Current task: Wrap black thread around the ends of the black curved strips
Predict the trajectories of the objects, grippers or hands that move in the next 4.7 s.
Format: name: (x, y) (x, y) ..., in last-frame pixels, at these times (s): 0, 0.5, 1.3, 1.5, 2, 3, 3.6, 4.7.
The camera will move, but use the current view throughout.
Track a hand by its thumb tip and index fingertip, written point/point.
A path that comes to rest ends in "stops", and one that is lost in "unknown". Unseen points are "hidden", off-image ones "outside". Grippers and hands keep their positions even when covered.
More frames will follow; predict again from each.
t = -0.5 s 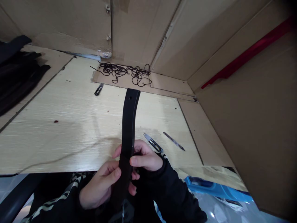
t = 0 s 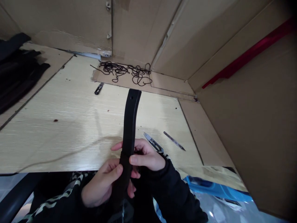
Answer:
black curved strip: (128, 147) (129, 146) (127, 144) (130, 143) (134, 144) (135, 146) (154, 154) (164, 149)
length of black thread: (126, 162) (127, 160) (125, 158) (128, 156) (132, 157) (133, 159) (145, 165) (146, 162)
left hand: (124, 163)/(133, 173) (125, 161)/(136, 170) (126, 163)/(132, 161) (125, 151)/(134, 162) (125, 151)/(139, 161) (129, 156)/(139, 163) (135, 165)/(146, 166) (139, 167)/(143, 166)
right hand: (127, 160)/(111, 150) (130, 159)/(117, 149) (128, 157)/(114, 146) (129, 154)/(117, 138) (134, 147)/(125, 139) (136, 149)/(126, 142) (154, 161)/(145, 157) (160, 145)/(152, 139)

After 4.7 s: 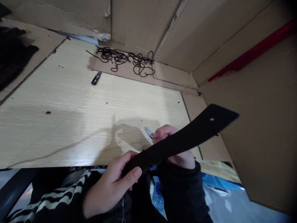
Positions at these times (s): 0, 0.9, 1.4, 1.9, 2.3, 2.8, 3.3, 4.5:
black curved strip: (169, 146) (147, 168) (110, 155) (113, 155) (131, 158) (130, 157) (131, 161) (134, 137)
length of black thread: (148, 160) (188, 175) (184, 161) (182, 154) (150, 163) (149, 161) (192, 135) (129, 156)
left hand: (141, 165)/(144, 163) (116, 176)/(116, 168) (86, 169)/(84, 158) (82, 168)/(84, 155) (100, 169)/(100, 158) (101, 168)/(101, 156) (92, 172)/(93, 158) (125, 154)/(130, 161)
right hand: (165, 143)/(156, 136) (212, 157)/(223, 151) unknown

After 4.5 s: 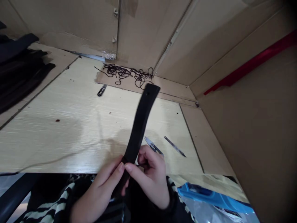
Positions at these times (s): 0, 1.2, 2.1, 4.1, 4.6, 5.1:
black curved strip: (134, 146) (113, 200) (121, 175) (115, 139) (138, 152) (147, 157)
length of black thread: (128, 164) (142, 183) (133, 174) (150, 130) (155, 151) (154, 156)
left hand: (125, 162)/(129, 169) (102, 188)/(97, 180) unknown
right hand: (123, 162)/(132, 158) (153, 176)/(151, 195) (152, 169)/(157, 187) (164, 167)/(159, 124) (194, 161)/(164, 134) (179, 171)/(156, 144)

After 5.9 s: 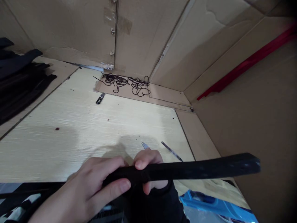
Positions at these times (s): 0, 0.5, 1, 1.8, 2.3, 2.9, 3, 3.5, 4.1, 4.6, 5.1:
black curved strip: (172, 172) (178, 201) (144, 170) (140, 158) (144, 157) (152, 158) (157, 159) (138, 159) (140, 161) (138, 162) (142, 159)
length of black thread: (138, 175) (178, 203) (127, 185) (129, 175) (132, 180) (139, 179) (141, 181) (134, 173) (134, 173) (136, 170) (134, 168)
left hand: (125, 177)/(129, 173) (114, 181)/(119, 169) (124, 180)/(134, 175) (124, 167)/(127, 184) (130, 173)/(125, 175) (135, 180)/(135, 167) (138, 181)/(138, 170) (126, 161)/(133, 172) (132, 160)/(140, 175) (133, 161)/(142, 169) (136, 163)/(138, 172)
right hand: (142, 196)/(126, 173) outside/(139, 190) (131, 198)/(123, 187) (131, 173)/(133, 172) (138, 183)/(138, 185) (145, 179)/(146, 182) (145, 179)/(146, 181) (140, 177)/(135, 173) (136, 169)/(134, 162) (138, 167)/(132, 156) (138, 167)/(136, 163)

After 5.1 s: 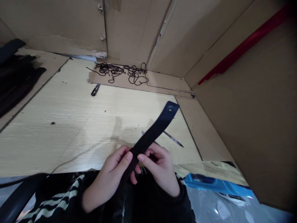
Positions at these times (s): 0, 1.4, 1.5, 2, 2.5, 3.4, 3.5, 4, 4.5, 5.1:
black curved strip: (142, 146) (148, 154) (149, 153) (147, 148) (146, 141) (151, 152) (146, 153) (140, 146) (140, 147) (137, 144)
length of black thread: (134, 155) (146, 159) (147, 159) (133, 157) (135, 157) (132, 161) (133, 161) (131, 159) (129, 161) (129, 156)
left hand: (135, 151)/(138, 159) (136, 150)/(151, 185) (136, 151)/(150, 185) (132, 153)/(135, 168) (135, 156)/(140, 164) (130, 148)/(134, 172) (128, 146)/(133, 176) (130, 148)/(132, 171) (127, 148)/(138, 158) (125, 145)/(136, 156)
right hand: (137, 154)/(136, 151) (152, 161)/(140, 142) (152, 164)/(140, 147) (134, 163)/(130, 148) (129, 159)/(137, 152) (133, 168)/(126, 146) (134, 171)/(130, 147) (130, 161)/(133, 155) (128, 165)/(136, 155) (131, 154)/(139, 160)

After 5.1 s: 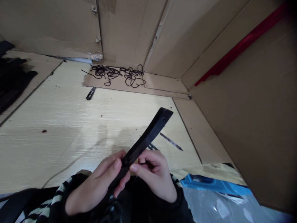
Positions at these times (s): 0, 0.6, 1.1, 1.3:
black curved strip: (135, 152) (131, 153) (131, 162) (123, 153)
length of black thread: (126, 167) (125, 166) (127, 180) (110, 178)
left hand: (121, 156)/(134, 164) (125, 162)/(133, 161) (125, 183)/(119, 174) (126, 178)/(120, 175)
right hand: (129, 165)/(137, 171) (126, 164)/(129, 164) (132, 184)/(132, 175) (146, 164)/(146, 156)

